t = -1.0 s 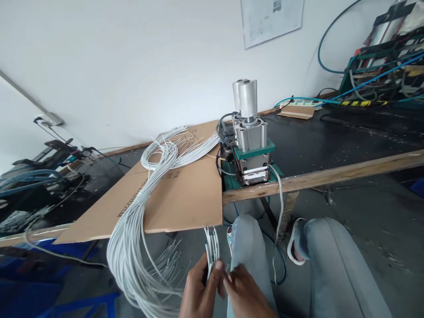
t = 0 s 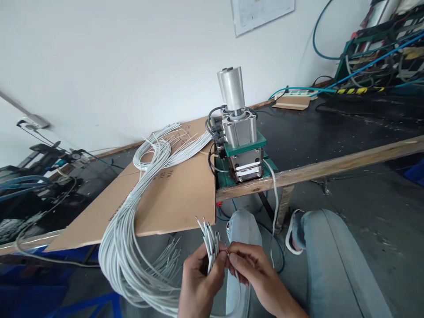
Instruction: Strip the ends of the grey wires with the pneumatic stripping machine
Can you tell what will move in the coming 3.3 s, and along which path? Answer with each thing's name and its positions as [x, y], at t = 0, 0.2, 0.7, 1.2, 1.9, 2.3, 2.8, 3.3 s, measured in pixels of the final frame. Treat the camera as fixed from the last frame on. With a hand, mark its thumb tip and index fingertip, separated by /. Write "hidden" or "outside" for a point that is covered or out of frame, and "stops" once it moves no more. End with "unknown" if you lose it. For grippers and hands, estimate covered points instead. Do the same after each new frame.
bunch of grey wires: [211, 247] [211, 248] [218, 250] [224, 250] [216, 253] [219, 252] [215, 248] [213, 250]
single grey wire: [237, 274] [236, 277] [247, 285] [248, 291] [237, 288] [244, 291] [236, 282] [234, 282]
left hand: [228, 248]/[226, 259] [226, 253]/[225, 265] [233, 260]/[236, 271] [230, 272]/[232, 276] [230, 265]/[228, 272] [229, 269]/[233, 271] [233, 253]/[229, 268] [230, 250]/[227, 268]
right hand: [228, 252]/[232, 275] [228, 256]/[233, 277] [233, 260]/[237, 278] [232, 267]/[240, 286] [230, 263]/[231, 284] [233, 267]/[237, 285] [233, 259]/[231, 277] [232, 261]/[227, 278]

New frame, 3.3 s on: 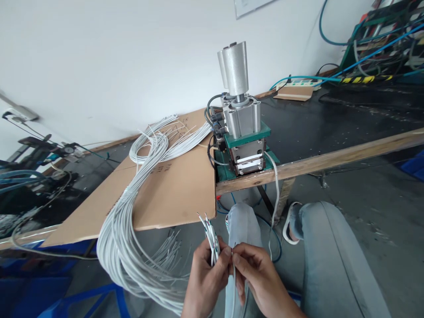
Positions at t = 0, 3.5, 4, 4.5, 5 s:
bunch of grey wires: [213, 243] hidden hidden [205, 260] [219, 240]
single grey wire: [235, 274] [251, 190] [248, 233] hidden hidden
right hand: [232, 253]/[227, 269] [258, 171]/[247, 166] [252, 224]/[241, 220] [235, 278]/[227, 280] [235, 237]/[233, 245]

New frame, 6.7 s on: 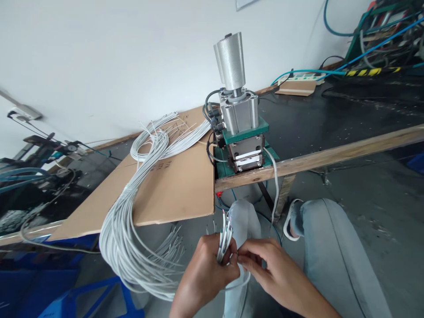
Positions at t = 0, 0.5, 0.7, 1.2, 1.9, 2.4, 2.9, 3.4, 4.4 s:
bunch of grey wires: [225, 240] [214, 240] [211, 241] [211, 240] [221, 247] [234, 224] [206, 192] [205, 194] [210, 198]
single grey wire: [248, 276] [237, 270] [233, 270] [233, 268] [244, 244] [252, 213] [244, 188] [244, 186] [245, 185]
left hand: [230, 260]/[233, 263] [236, 245]/[231, 259] [233, 244]/[228, 259] [231, 244]/[228, 257] [245, 247]/[240, 255] [249, 226]/[246, 235] [233, 181]/[233, 194] [233, 183]/[231, 194] [237, 196]/[228, 197]
right hand: [235, 257]/[237, 269] [235, 252]/[233, 267] [233, 255]/[230, 270] [234, 254]/[230, 269] [244, 228]/[238, 238] [258, 227]/[246, 220] [252, 175]/[245, 166] [254, 169]/[244, 161] [255, 168]/[244, 160]

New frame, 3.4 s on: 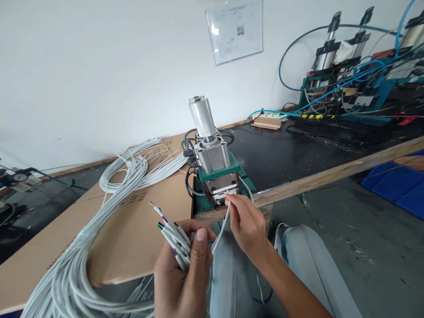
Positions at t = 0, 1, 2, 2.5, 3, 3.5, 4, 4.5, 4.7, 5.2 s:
bunch of grey wires: [178, 244] [182, 249] [171, 305] outside [189, 303] [173, 310] [174, 315] [185, 315] [180, 316] [189, 316]
single grey wire: [224, 224] [225, 223] [223, 269] hidden hidden hidden hidden hidden hidden hidden
single grey wire: hidden hidden hidden hidden [197, 296] [195, 311] outside outside outside outside
left hand: [207, 228]/[208, 239] [212, 244]/[204, 244] unknown
right hand: [233, 204]/[223, 196] [234, 203]/[223, 196] [230, 258]/[218, 252] outside [197, 292]/[198, 305] [194, 311]/outside outside outside outside outside

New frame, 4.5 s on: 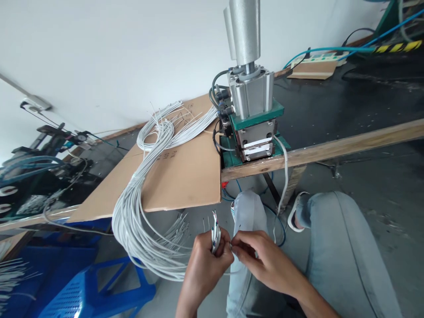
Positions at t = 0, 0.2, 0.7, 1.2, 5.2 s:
bunch of grey wires: [215, 237] [212, 237] [219, 238] [209, 234] [206, 251]
single grey wire: [233, 252] [232, 252] [234, 249] [228, 250] [220, 234]
left hand: [227, 249]/[228, 251] [226, 245]/[227, 247] [228, 251]/[229, 255] [225, 236]/[222, 248] [211, 253]/[206, 245]
right hand: [231, 248]/[234, 259] [228, 247]/[235, 259] [234, 248]/[236, 260] [226, 242]/[227, 253] [228, 238]/[219, 235]

